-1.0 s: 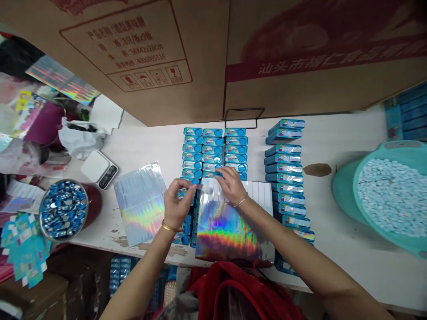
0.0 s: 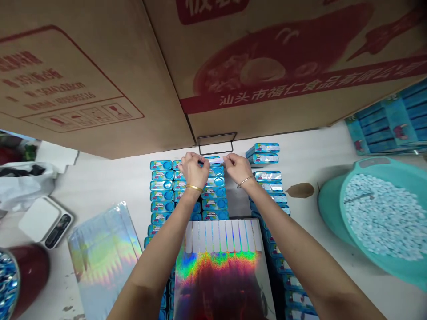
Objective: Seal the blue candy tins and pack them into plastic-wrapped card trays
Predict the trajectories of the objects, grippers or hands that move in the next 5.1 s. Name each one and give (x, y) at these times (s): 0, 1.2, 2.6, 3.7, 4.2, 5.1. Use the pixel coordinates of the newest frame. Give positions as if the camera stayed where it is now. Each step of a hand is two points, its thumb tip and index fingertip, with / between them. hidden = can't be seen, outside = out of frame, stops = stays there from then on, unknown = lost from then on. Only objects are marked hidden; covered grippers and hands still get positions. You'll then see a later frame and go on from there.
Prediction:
holographic sticker sheet: (222, 271) (222, 276) (226, 276) (226, 276) (232, 291) outside
left hand: (206, 161)/(206, 164) (188, 231)/(187, 233) (204, 173)/(202, 177) (206, 171)/(198, 161) (190, 287)/(187, 274) outside
right hand: (224, 158)/(225, 166) (193, 232)/(193, 232) (223, 172)/(227, 182) (229, 185)/(223, 178) (245, 252)/(246, 248) outside

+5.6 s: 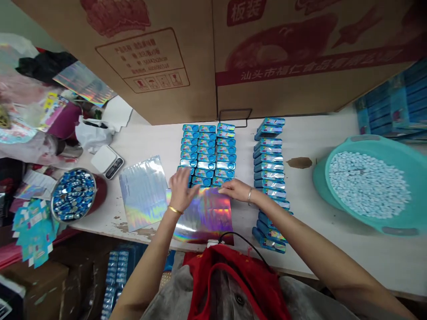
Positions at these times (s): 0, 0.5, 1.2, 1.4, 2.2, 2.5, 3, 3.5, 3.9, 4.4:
holographic sticker sheet: (202, 213) (201, 208) (197, 195) (198, 194) (199, 189) (199, 189) (199, 189) (197, 193) (199, 195) (200, 190)
foil seal strip: hidden hidden hidden (220, 170) (232, 140) (231, 138) (227, 140) stops
left hand: (197, 185)/(191, 175) (215, 186)/(215, 189) (218, 166)/(220, 165) (218, 170)/(220, 170) (227, 137)/(223, 141) (225, 137)/(223, 139) (225, 139)/(215, 132) (214, 160)/(213, 162) (214, 165)/(218, 165) (212, 163)/(208, 165)
right hand: (217, 192)/(228, 195) (220, 181)/(225, 186) (220, 163)/(223, 170) (220, 162)/(223, 169) (239, 137)/(238, 144) (237, 136)/(238, 142) (238, 142)/(233, 139) (222, 158)/(221, 157) (221, 161)/(221, 167) (227, 155)/(222, 159)

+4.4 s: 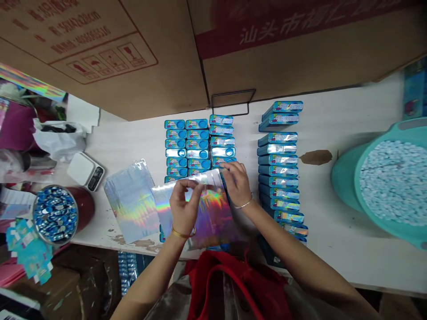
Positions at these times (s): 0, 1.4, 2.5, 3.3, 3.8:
foil seal strip: (209, 187) (222, 151) stops
foil seal strip: hidden hidden (212, 182) (227, 161) (224, 162)
left hand: (203, 187)/(198, 190) (209, 154)/(206, 152) (202, 183)/(196, 187) (221, 159)/(216, 158) (206, 163)/(203, 159)
right hand: (224, 170)/(218, 170) (228, 165)/(229, 154) (233, 180)/(222, 175) (239, 161)/(239, 163) (235, 174)/(229, 160)

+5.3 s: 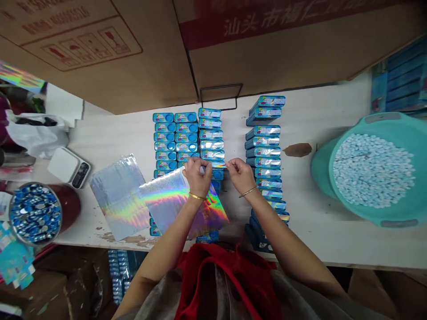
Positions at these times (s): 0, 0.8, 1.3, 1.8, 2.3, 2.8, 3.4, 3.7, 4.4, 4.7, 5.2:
holographic sticker sheet: (182, 203) (182, 203) (181, 206) (180, 203) (180, 203) (180, 203) (180, 210) (172, 206) (168, 205) stops
foil seal strip: hidden hidden hidden (196, 190) (219, 175) (215, 175) stops
foil seal strip: hidden hidden hidden hidden hidden hidden hidden hidden (173, 199) (213, 195) (215, 186)
left hand: (209, 163)/(208, 166) (197, 165)/(193, 161) (177, 179)/(181, 175) (185, 190)/(179, 193) (211, 175)/(210, 178) (211, 174)/(198, 166) (167, 182)/(164, 181) (159, 178)/(164, 175) (162, 200)/(157, 203) (205, 193)/(202, 197) (209, 185)/(204, 182)
right hand: (225, 162)/(227, 169) (219, 174)/(220, 161) (194, 182)/(189, 172) (216, 188)/(203, 181) (229, 176)/(228, 185) (226, 182)/(222, 173) (179, 182)/(175, 173) (175, 183)/(169, 174) (186, 196)/(180, 191) (222, 196)/(223, 204) (225, 186)/(223, 189)

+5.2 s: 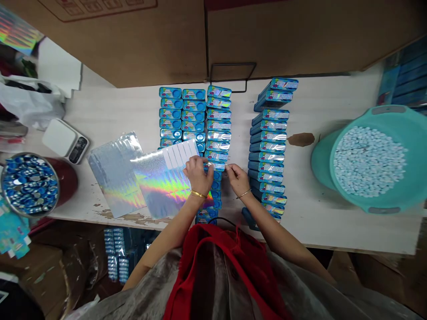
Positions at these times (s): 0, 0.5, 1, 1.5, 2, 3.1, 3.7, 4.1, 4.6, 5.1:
foil seal strip: hidden hidden hidden (169, 186) (218, 185) (212, 179) stops
foil seal strip: hidden hidden hidden hidden hidden hidden (144, 181) (205, 210) (218, 193) (213, 189)
left hand: (211, 164)/(207, 162) (183, 157)/(182, 152) (156, 157)/(159, 155) (166, 190)/(162, 194) (211, 183)/(209, 187) (143, 159)/(145, 151) (148, 184)/(148, 185) (198, 204)/(190, 206) (209, 187)/(208, 191) (209, 185)/(197, 177)
right hand: (227, 167)/(225, 170) (224, 165)/(222, 149) (177, 160)/(170, 151) (191, 155)/(184, 150) (227, 183)/(227, 189) (175, 171)/(172, 158) (165, 166)/(163, 157) (226, 198)/(214, 198) (227, 189)/(229, 194) (224, 194)/(219, 187)

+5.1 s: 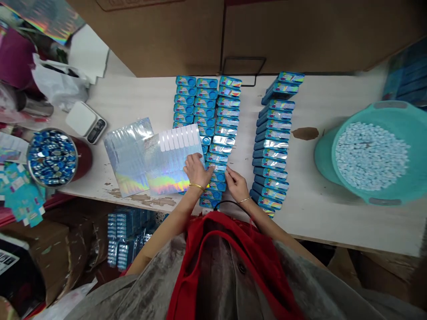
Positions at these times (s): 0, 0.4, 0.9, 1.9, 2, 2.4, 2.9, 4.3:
holographic sticker sheet: (175, 161) (172, 164) (177, 166) (177, 162) (177, 162) (177, 162) (177, 162) (179, 169)
left hand: (214, 166)/(203, 158) (151, 139)/(153, 131) (156, 144)/(162, 143) (216, 181)/(212, 185) (213, 178)/(212, 182) (219, 179)/(216, 181) (215, 176)/(214, 178) (147, 147)/(151, 147)
right hand: (228, 174)/(223, 170) (183, 149)/(182, 139) (170, 147)/(168, 139) (232, 184)/(233, 190) (232, 181)/(233, 186) (233, 179)/(230, 178) (231, 179)/(232, 185) (155, 141)/(159, 145)

